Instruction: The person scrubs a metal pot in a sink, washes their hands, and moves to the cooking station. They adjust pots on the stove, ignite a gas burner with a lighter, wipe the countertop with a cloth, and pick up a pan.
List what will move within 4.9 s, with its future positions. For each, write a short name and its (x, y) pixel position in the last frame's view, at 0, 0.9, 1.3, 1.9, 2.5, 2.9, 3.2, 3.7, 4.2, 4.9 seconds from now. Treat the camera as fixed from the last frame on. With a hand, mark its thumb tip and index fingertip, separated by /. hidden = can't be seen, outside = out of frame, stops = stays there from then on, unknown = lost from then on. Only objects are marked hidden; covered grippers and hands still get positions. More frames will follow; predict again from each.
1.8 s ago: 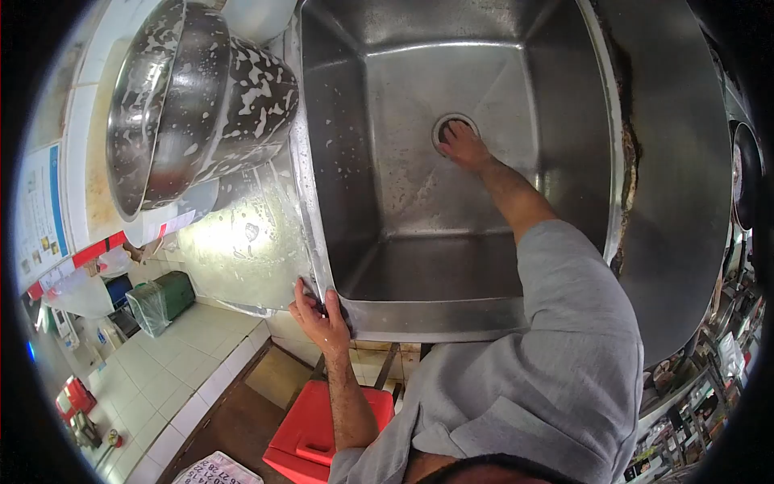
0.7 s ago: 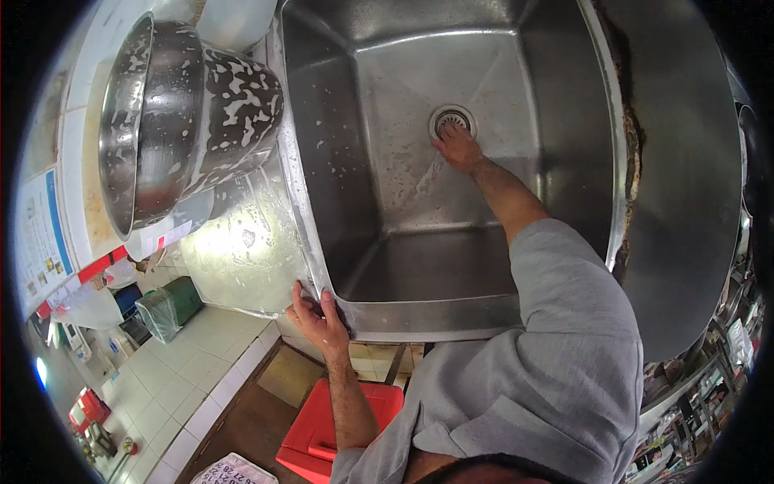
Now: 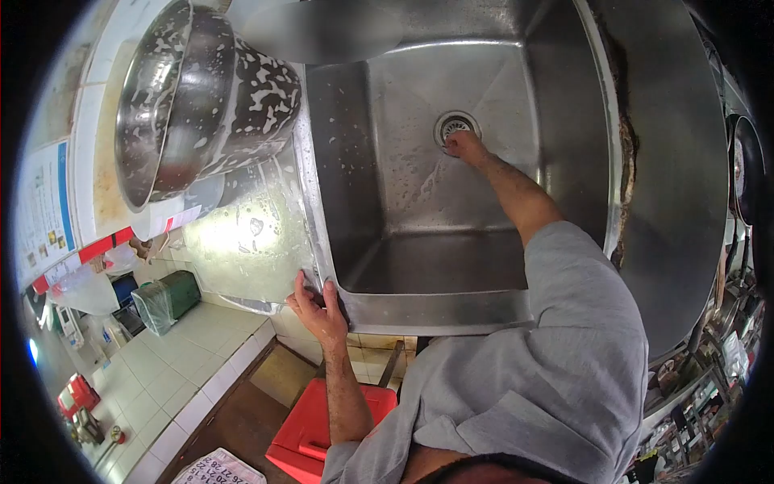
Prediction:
left hand: (328, 282)/(301, 271) (315, 355)/(316, 345) (347, 340)/(343, 328) (540, 342)/(539, 325) (656, 337)/(660, 323) (692, 317)/(693, 306) (723, 300)/(724, 291) unknown
right hand: (448, 148)/(449, 142) (270, 411)/(267, 407) (352, 349)/(348, 340) (580, 362)/(587, 360) (646, 345)/(646, 340) (640, 352)/(638, 353) (668, 327)/(666, 327) (705, 298)/(704, 297) (707, 307)/(705, 307) (705, 318)/(703, 318)

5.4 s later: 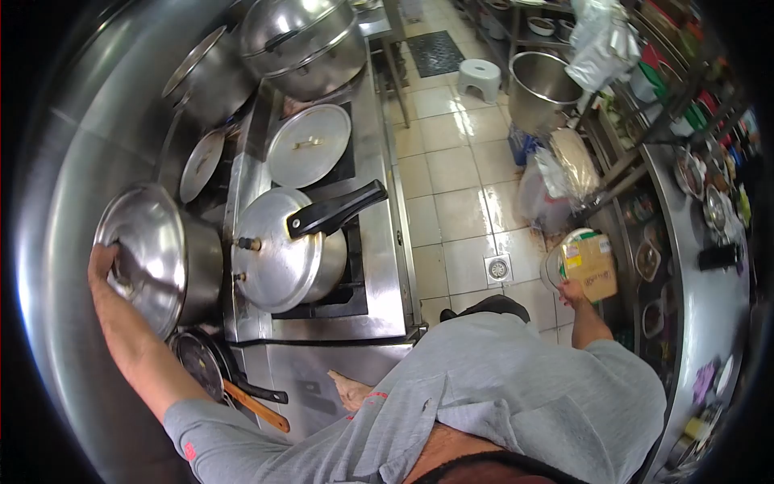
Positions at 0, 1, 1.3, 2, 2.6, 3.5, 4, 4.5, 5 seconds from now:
large domed steel pot lid: (141, 258) (340, 86) (350, 117) (309, 149) stops
left hand: (114, 245)/(111, 251) (313, 62)/(300, 72) (330, 98)/(317, 102) (288, 133)/(283, 142) (308, 125)/(289, 129) (413, 203)/(415, 208) (391, 250)/(387, 247) stops
right hand: (557, 285)/(558, 285) (584, 189)/(583, 190) (577, 188)/(577, 189) (500, 101)/(500, 104) (466, 90)/(465, 91) (467, 94)/(468, 96) (455, 117)/(453, 118) (493, 127)/(491, 130) (479, 121)/(483, 125)

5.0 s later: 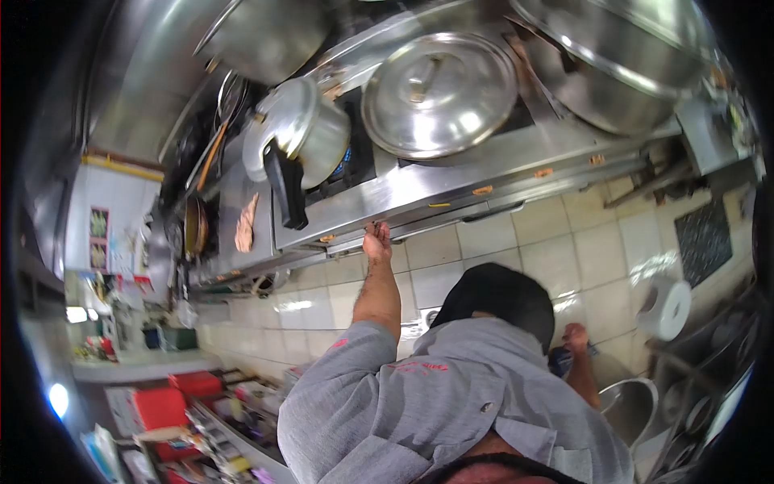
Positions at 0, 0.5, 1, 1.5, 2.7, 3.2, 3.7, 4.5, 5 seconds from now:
long black gas lighter: hidden hidden hidden hidden hidden (192, 380) (205, 316) (405, 171) (353, 37)
left hand: (368, 221)/(374, 219) (352, 318)/(361, 326) (227, 412)/(225, 414) outside (178, 467)/(176, 469) (158, 437)/(155, 436) (223, 354)/(218, 347) (353, 263)/(356, 252) (376, 228)/(380, 222)
right hand: (568, 321)/(566, 324) (525, 282)/(530, 286) (312, 305)/(307, 299) (264, 313)/(266, 313) (267, 344)/(272, 339) (192, 385)/(196, 376) (204, 334)/(211, 324) (403, 217)/(423, 168) (361, 51)/(374, 32)

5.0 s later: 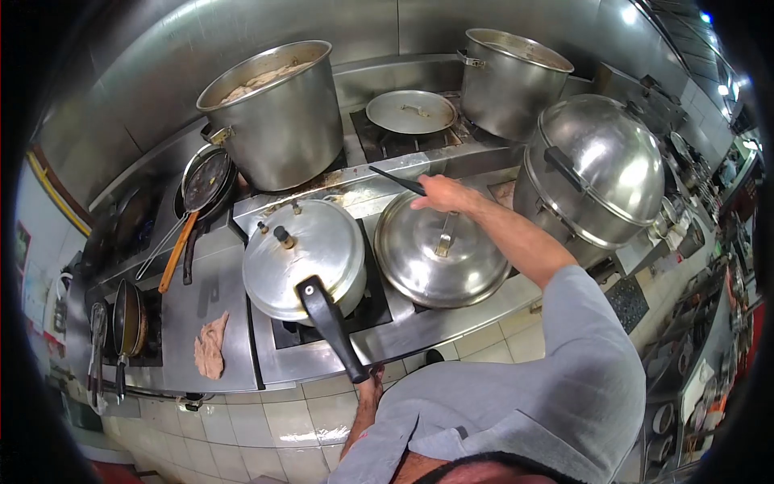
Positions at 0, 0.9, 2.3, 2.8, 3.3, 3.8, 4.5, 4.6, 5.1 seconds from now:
long black gas lighter: (409, 184) (359, 160) (340, 164) stops
right hand: (418, 204)/(427, 185) (364, 164)/(370, 154) (340, 167)/(346, 157) stops

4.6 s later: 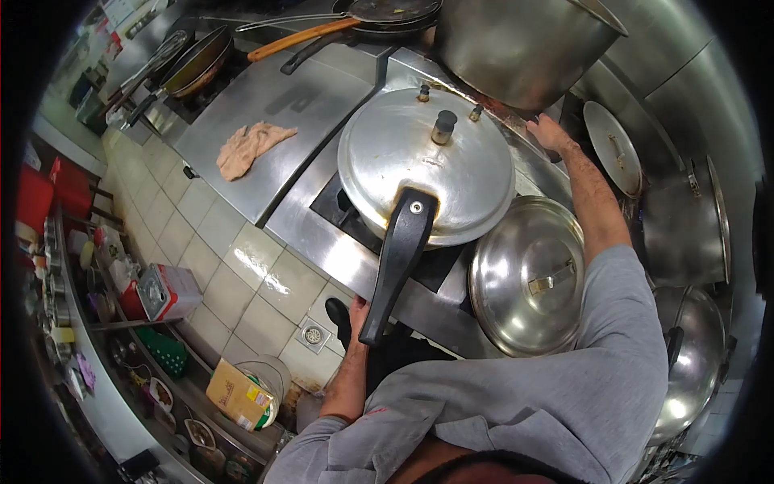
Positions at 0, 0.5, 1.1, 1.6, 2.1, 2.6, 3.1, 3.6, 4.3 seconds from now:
long black gas lighter: (531, 117) (531, 119) (546, 154) (567, 193) (550, 164) (533, 120) (536, 119) (532, 116) (557, 159)
left hand: (366, 295)/(367, 288) (355, 288)/(371, 289) (364, 342)/(368, 346) (327, 364)/(324, 364) (342, 361)/(341, 360) (343, 354)/(341, 353) (350, 346)/(349, 346) (356, 343)/(355, 344) (326, 335)/(326, 337)
right hand: (529, 120)/(540, 119) (527, 120)/(540, 116) (531, 132)/(541, 143) (562, 217)/(567, 197) (542, 176)/(555, 169) (528, 124)/(540, 121) (528, 122)/(543, 115) (526, 119)/(540, 114) (553, 165)/(570, 162)

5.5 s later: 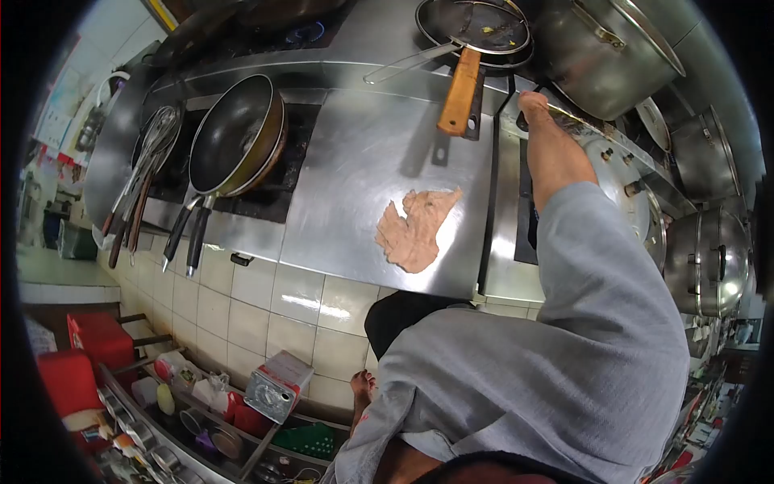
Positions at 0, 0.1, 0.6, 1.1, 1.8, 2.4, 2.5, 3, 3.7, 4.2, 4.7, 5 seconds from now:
long black gas lighter: (536, 93) (535, 93) (548, 109) (552, 95) (518, 86) (537, 88) (532, 84) (523, 81) (408, 201) (354, 358) (371, 418) (379, 405)
small black frying pan: (476, 35) (476, 35) (476, 35) (476, 35) (476, 35) (476, 35) (476, 35) (468, 25) (492, 45) stops
left hand: (364, 366)/(365, 367) (358, 354)/(358, 354) (322, 321)/(324, 322) (322, 308)/(323, 311) (446, 79)/(450, 83) (433, 78)/(441, 85) (429, 76)/(450, 90) (465, 90)/(464, 99) (426, 206)/(442, 206) (364, 354)/(367, 354) (378, 410)/(378, 414) (384, 397)/(384, 403)
right hand: (520, 88)/(530, 95) (516, 88)/(527, 95) (531, 103)/(548, 123) (542, 87)/(561, 104) (520, 80)/(512, 100) (533, 79)/(539, 81) (529, 74)/(534, 74) (513, 75)/(516, 88) (406, 252)/(424, 210) (546, 310)/(540, 310) (551, 288)/(550, 285) (556, 289)/(549, 285)

